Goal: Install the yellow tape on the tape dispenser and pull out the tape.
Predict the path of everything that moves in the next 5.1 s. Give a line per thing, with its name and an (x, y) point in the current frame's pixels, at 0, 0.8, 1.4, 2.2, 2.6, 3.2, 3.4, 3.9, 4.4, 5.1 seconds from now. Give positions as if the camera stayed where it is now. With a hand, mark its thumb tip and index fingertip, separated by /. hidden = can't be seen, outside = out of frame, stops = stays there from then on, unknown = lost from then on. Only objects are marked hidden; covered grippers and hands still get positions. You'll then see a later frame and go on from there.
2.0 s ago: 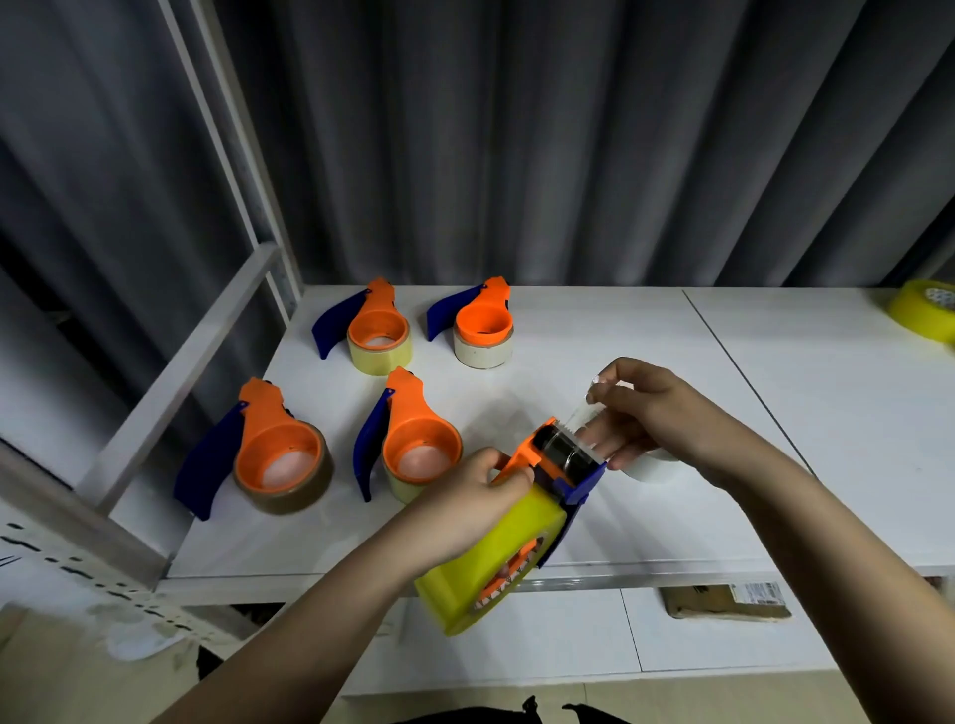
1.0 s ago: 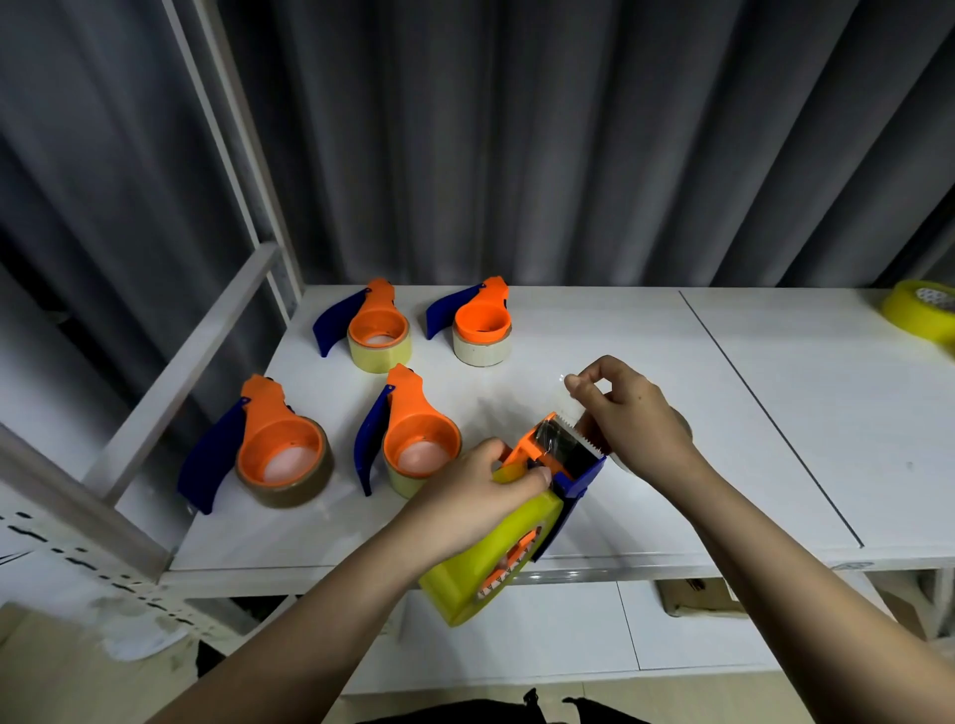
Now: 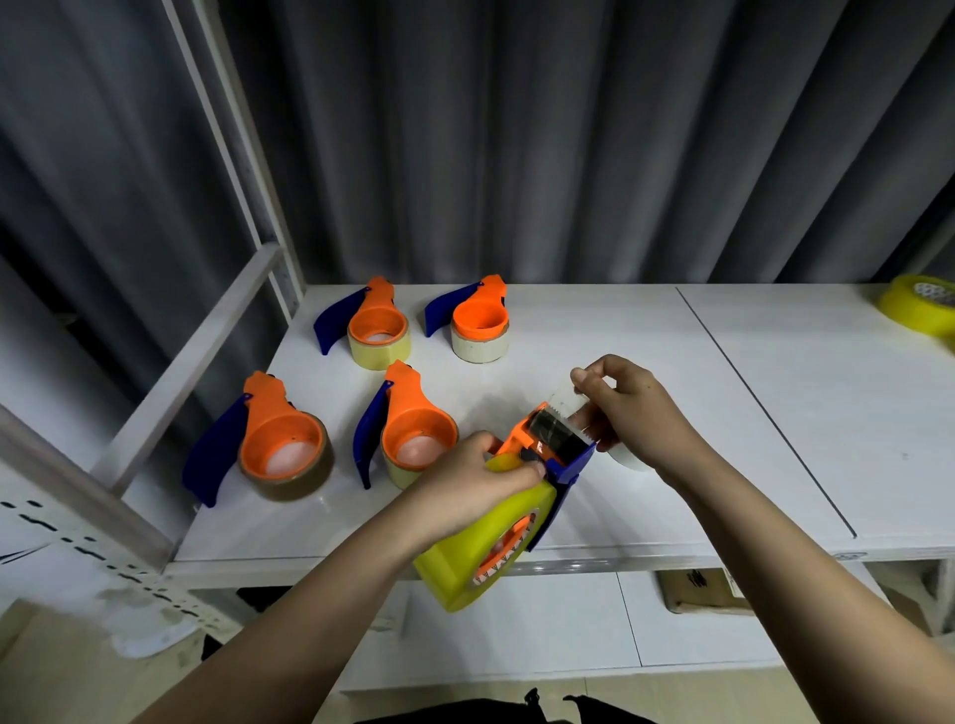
orange and blue tape dispenser: (528, 464) (529, 465) (534, 467) (545, 430) (535, 419) (531, 424) (532, 414) (533, 415) (529, 420) (528, 393)
thick bright yellow tape roll: (485, 540) (485, 540) (489, 539) (525, 493) (526, 488) (526, 493) (533, 481) (531, 478) (529, 484) (538, 465)
left hand: (549, 459)/(528, 460) (545, 466)/(525, 463) (511, 439)/(521, 466) (512, 418)/(534, 428) (503, 422)/(518, 416) (511, 427)/(503, 411) (516, 428)/(505, 402) (510, 334)/(511, 330) (482, 340)/(534, 371) (503, 336)/(531, 351)
right hand: (573, 366)/(579, 390) (591, 362)/(598, 378) (587, 389)/(580, 420) (577, 325)/(583, 345) (556, 327)/(556, 343) (550, 350)/(551, 360) (548, 337)/(543, 347) (547, 324)/(544, 340) (634, 369)/(607, 375) (575, 355)/(545, 356)

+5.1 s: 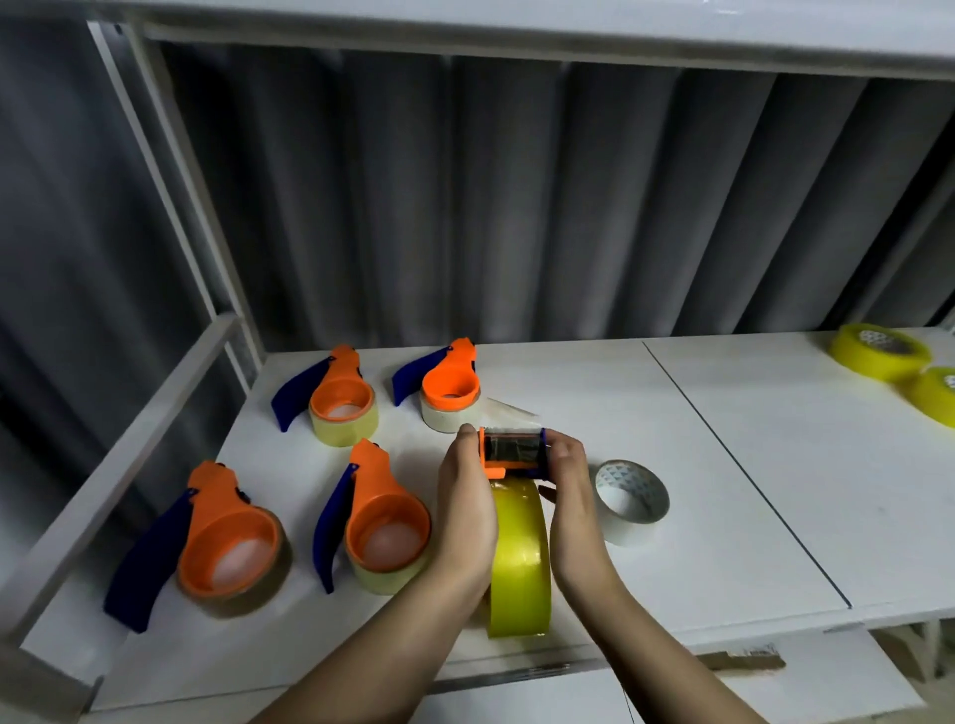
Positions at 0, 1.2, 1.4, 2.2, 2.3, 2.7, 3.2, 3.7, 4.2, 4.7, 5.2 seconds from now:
left hand: (475, 419)/(506, 432) (505, 380)/(513, 386) (493, 370)/(503, 366) (495, 388)/(496, 382) (499, 391)/(500, 388) (503, 405)/(500, 404) (476, 391)/(495, 378) (502, 411)/(497, 391) (507, 406)/(505, 400) stops
right hand: (552, 440)/(521, 436) (525, 389)/(522, 384) (527, 390)/(523, 380) (529, 389)/(521, 384) (529, 387)/(521, 383) (524, 391)/(519, 393) (522, 398)/(513, 391) (518, 400)/(510, 396) (520, 399)/(515, 396) (544, 384)/(519, 398) (524, 412)/(519, 398)

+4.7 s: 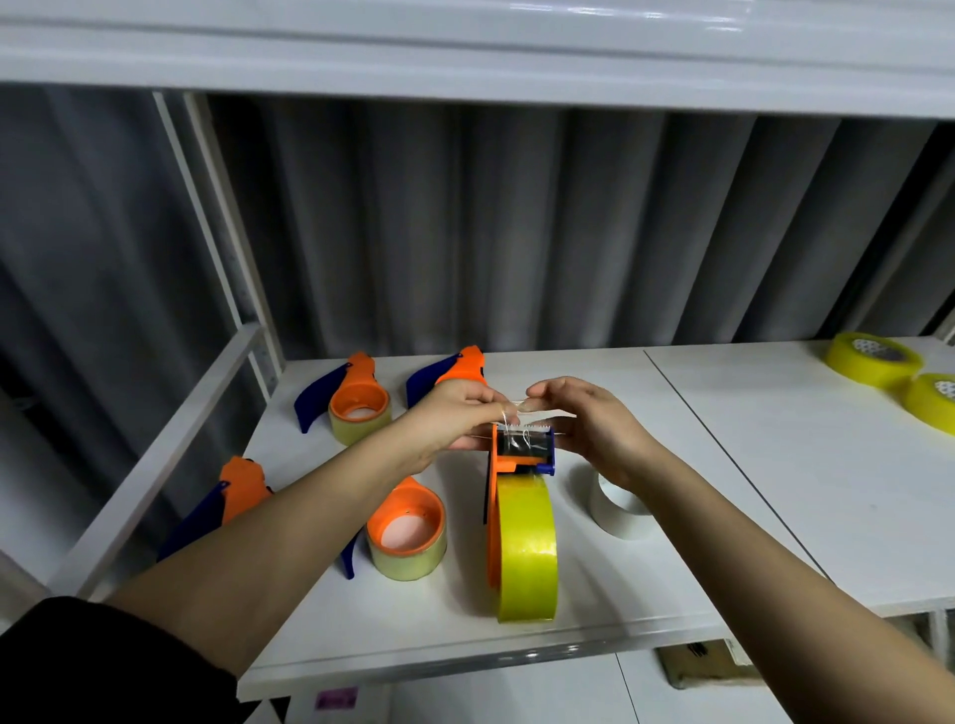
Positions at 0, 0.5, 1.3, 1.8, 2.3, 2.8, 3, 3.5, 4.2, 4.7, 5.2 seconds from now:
orange and blue tape dispenser: (510, 473) (510, 473) (510, 473) (510, 473) (509, 479) (511, 479) (513, 479) (517, 479) (517, 474) (522, 468) (525, 459)
thick bright yellow tape roll: (527, 548) (527, 548) (527, 548) (527, 548) (527, 551) (522, 552) (520, 554) (519, 554) (521, 549) (523, 536) (499, 528)
left hand: (518, 410)/(518, 404) (514, 406)/(517, 402) (499, 416)/(511, 413) (509, 415)/(510, 418) (508, 417)/(514, 423) (516, 425)/(522, 449) (522, 428)/(522, 444) (523, 435)/(513, 446) (472, 432)/(481, 431) (544, 521)/(542, 515) (499, 458)/(511, 467)
right hand: (548, 383)/(525, 396) (530, 408)/(526, 394) (531, 406)/(526, 408) (537, 413)/(523, 405) (519, 409)/(514, 417) (529, 425)/(512, 419) (532, 427)/(517, 425) (537, 434)/(528, 441) (540, 437)/(517, 428) (577, 406)/(521, 426) (575, 416)/(528, 420)

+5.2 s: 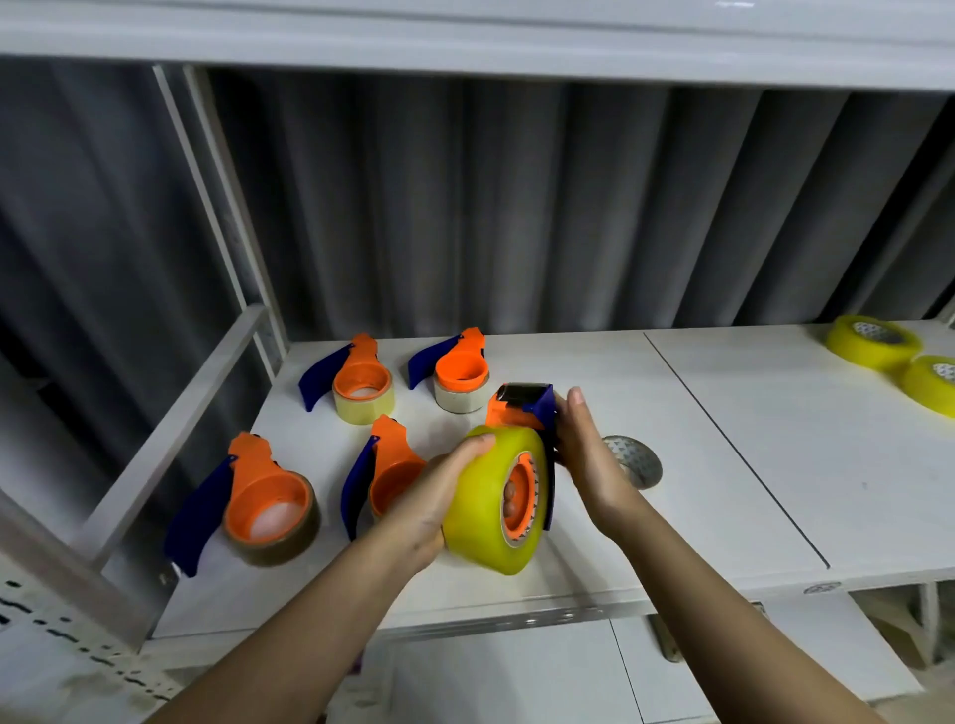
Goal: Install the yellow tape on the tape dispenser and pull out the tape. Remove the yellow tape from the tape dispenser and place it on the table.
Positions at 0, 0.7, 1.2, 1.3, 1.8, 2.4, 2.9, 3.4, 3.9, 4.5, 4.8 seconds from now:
orange and blue tape dispenser: (522, 433) (521, 433) (517, 437) (511, 430) (530, 436) (532, 461) (532, 455) (542, 444) (549, 444) (526, 463) (526, 463)
thick bright yellow tape roll: (497, 499) (497, 499) (501, 504) (510, 493) (558, 473) (561, 482) (538, 474) (544, 468) (549, 468) (530, 501) (530, 501)
thin pale yellow tape roll: (413, 521) (413, 521) (413, 521) (413, 521) (413, 521) (413, 521) (413, 521) (413, 521) (413, 521) (427, 486) (436, 467)
left hand: (497, 432)/(509, 440) (497, 424)/(509, 439) (513, 424)/(530, 445) (529, 433)/(544, 452) (559, 434)/(557, 425) (578, 476)/(544, 452) (562, 501)/(542, 463) (564, 498)/(552, 457) (562, 498)/(553, 464) (458, 478)/(434, 466) (435, 505)/(422, 482)
right hand: (572, 392)/(526, 396) (561, 373)/(515, 396) (573, 387)/(566, 390) (572, 402)/(574, 398) (559, 443)/(546, 427) (570, 449)/(550, 450) (585, 479)/(566, 458) (592, 479)/(577, 458) (595, 474)/(584, 457) (488, 451)/(490, 455) (462, 470)/(468, 476)

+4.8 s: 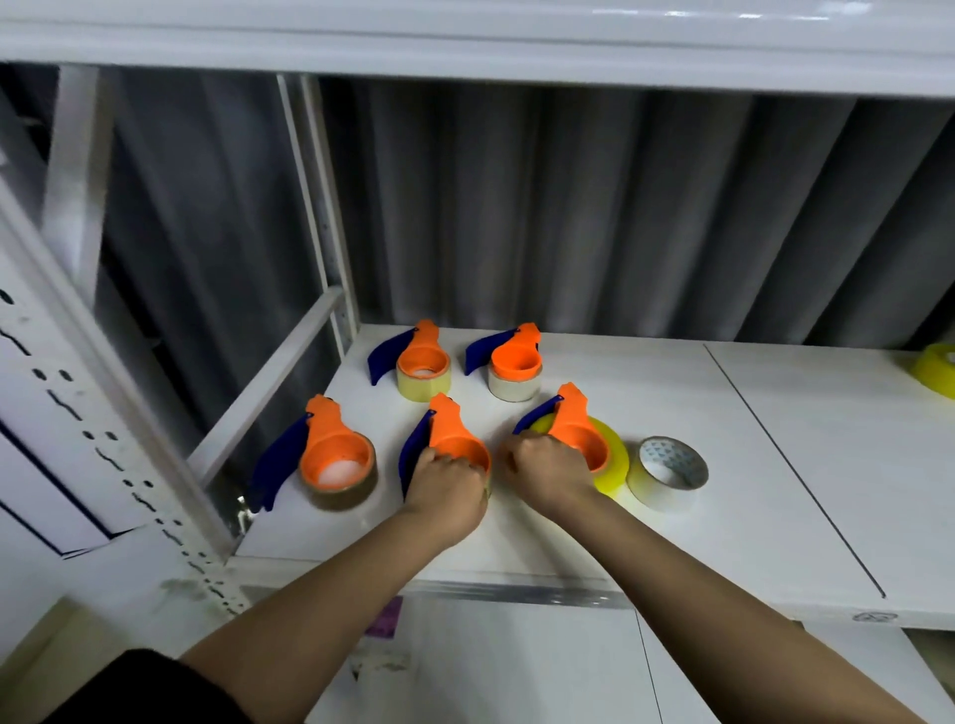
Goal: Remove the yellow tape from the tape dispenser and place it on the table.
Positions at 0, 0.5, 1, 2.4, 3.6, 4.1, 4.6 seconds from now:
orange and blue tape dispenser: (448, 443) (484, 420) (539, 406) (541, 376) (542, 365) (541, 371) (530, 361)
thin pale yellow tape roll: (486, 435) (505, 402) (527, 386) (521, 370) (523, 359) (528, 358) (528, 366)
left hand: (481, 477)/(471, 456) (498, 384)/(509, 381) (496, 350)/(522, 353) (490, 322)/(533, 330) (493, 319)/(537, 328) (500, 302)/(515, 318) (494, 325)/(513, 330)
right hand: (509, 447)/(513, 455) (503, 405)/(516, 366) (509, 415)/(559, 344) (515, 405)/(557, 328) (533, 373)/(556, 314) (524, 367)/(565, 285) (505, 391)/(539, 315)

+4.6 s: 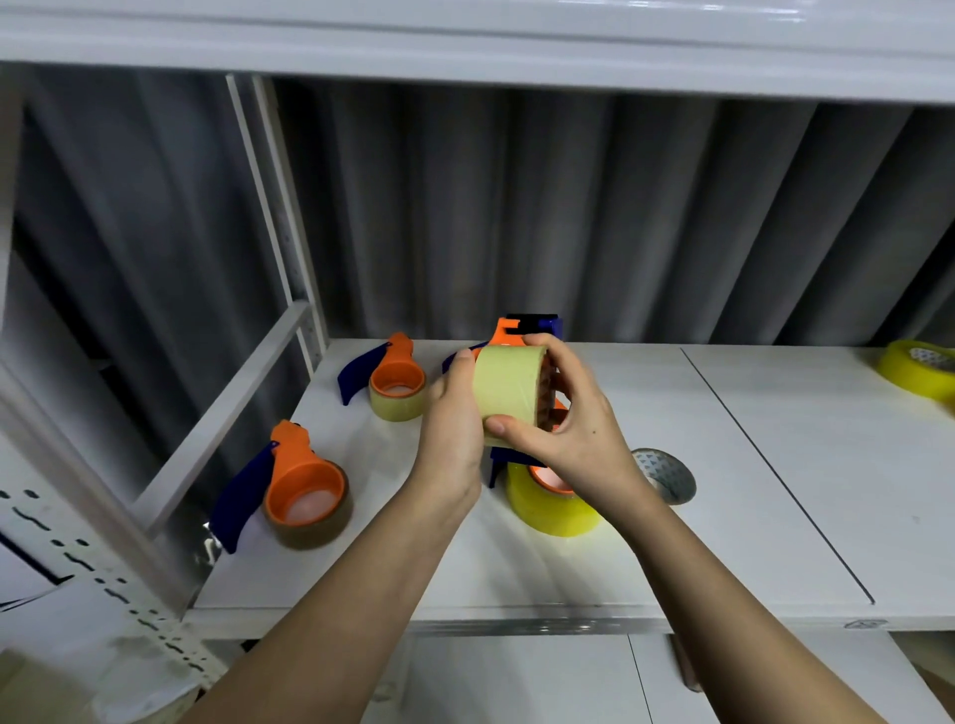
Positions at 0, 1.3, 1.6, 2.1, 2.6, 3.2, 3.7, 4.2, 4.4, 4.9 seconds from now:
orange and blue tape dispenser: (510, 379) (505, 368) (498, 376) (489, 389) (479, 363) (547, 364) (557, 366) (508, 384) (482, 403) (450, 459)
thin pale yellow tape roll: (510, 391) (525, 392) (516, 387) (526, 384) (589, 371) (646, 405) (634, 417) stops
left hand: (471, 346)/(492, 351) (497, 358)/(519, 361) (484, 355)/(496, 363) (476, 352)/(468, 356) (467, 329)/(479, 342) (530, 353)/(547, 344) (539, 348)/(538, 334) (488, 350)/(490, 345) (462, 366)/(463, 361) (431, 416)/(437, 412)
right hand: (487, 421)/(519, 335) (534, 372)/(533, 351) (512, 401)/(538, 335) (531, 431)/(550, 334) (586, 371)/(622, 321) (613, 410)/(647, 374) (596, 420)/(627, 390) (607, 411)/(620, 391) (607, 413)/(620, 390) (469, 434)/(474, 391)

